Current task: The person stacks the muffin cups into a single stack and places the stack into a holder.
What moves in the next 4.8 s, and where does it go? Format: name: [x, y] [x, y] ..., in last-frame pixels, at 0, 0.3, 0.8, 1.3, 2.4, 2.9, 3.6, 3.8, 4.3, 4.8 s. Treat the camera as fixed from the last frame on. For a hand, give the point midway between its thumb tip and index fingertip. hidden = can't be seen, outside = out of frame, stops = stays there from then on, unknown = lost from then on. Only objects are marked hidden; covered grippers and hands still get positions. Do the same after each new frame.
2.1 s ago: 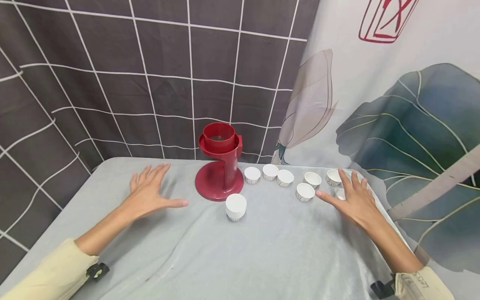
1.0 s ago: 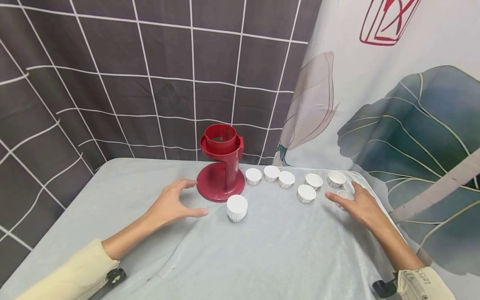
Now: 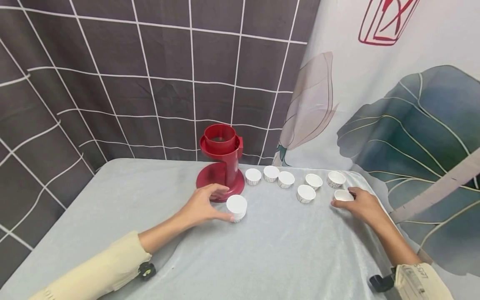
white paper muffin cup: [343, 197] [343, 198] [343, 197] [344, 194] [334, 184] [319, 182] [300, 183] [294, 184] [284, 184] [275, 184]
right hand: [347, 198] [347, 199] [345, 199] [348, 192] [335, 182] [320, 180] [300, 181] [295, 182] [285, 183] [275, 182]

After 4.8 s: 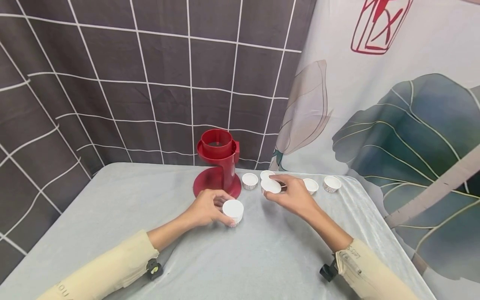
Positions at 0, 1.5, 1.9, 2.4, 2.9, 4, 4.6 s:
white paper muffin cup: [271, 187] [246, 194] [241, 195] [236, 199] [236, 202] [233, 208] [233, 208]
right hand: [272, 186] [246, 193] [240, 194] [236, 199] [233, 203] [235, 208] [235, 212]

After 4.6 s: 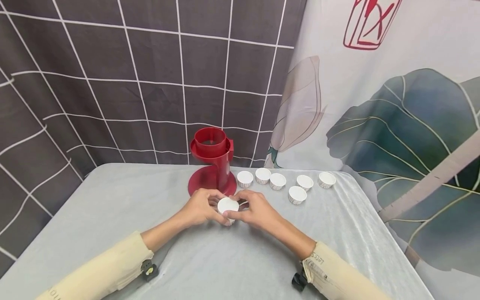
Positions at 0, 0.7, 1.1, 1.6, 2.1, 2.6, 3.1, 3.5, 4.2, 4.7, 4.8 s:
right hand: [230, 210] [230, 211] [230, 210] [232, 209] [245, 208] [258, 204] [268, 201] [278, 197] [292, 190] [298, 188] [299, 189]

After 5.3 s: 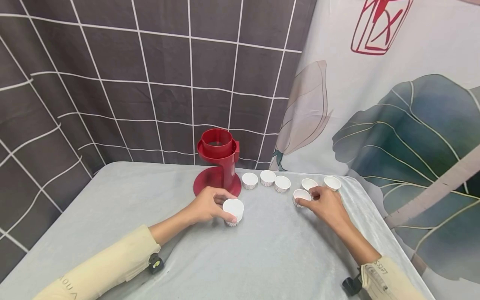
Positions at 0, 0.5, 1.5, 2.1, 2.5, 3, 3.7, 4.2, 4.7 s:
white paper muffin cup: [301, 197] [301, 198] [299, 196] [289, 194] [282, 193] [273, 192] [261, 191] [255, 192] [246, 195]
right hand: [306, 199] [303, 201] [301, 195] [292, 192] [285, 192] [275, 191] [262, 190] [256, 190] [247, 193]

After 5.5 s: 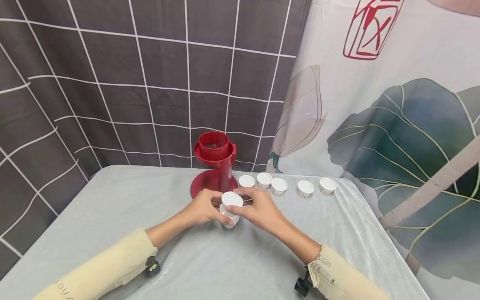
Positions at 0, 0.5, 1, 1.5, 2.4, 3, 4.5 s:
right hand: [232, 202] [231, 209] [232, 211] [232, 212] [231, 214] [234, 208] [279, 189]

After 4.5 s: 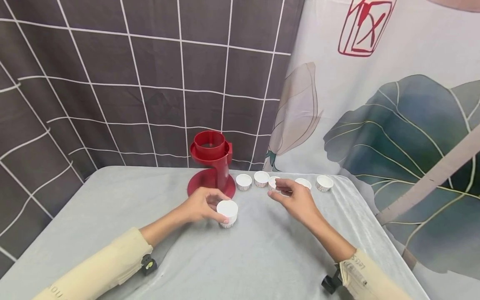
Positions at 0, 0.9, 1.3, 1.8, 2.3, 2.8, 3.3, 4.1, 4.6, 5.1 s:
white paper muffin cup: [275, 183] [277, 184] [276, 184] [275, 184] [276, 185] [277, 186] [278, 186] [266, 186] [256, 189] [248, 191]
right hand: [276, 188] [284, 183] [281, 182] [278, 182] [277, 183] [279, 183] [279, 182] [268, 184] [257, 186] [249, 190]

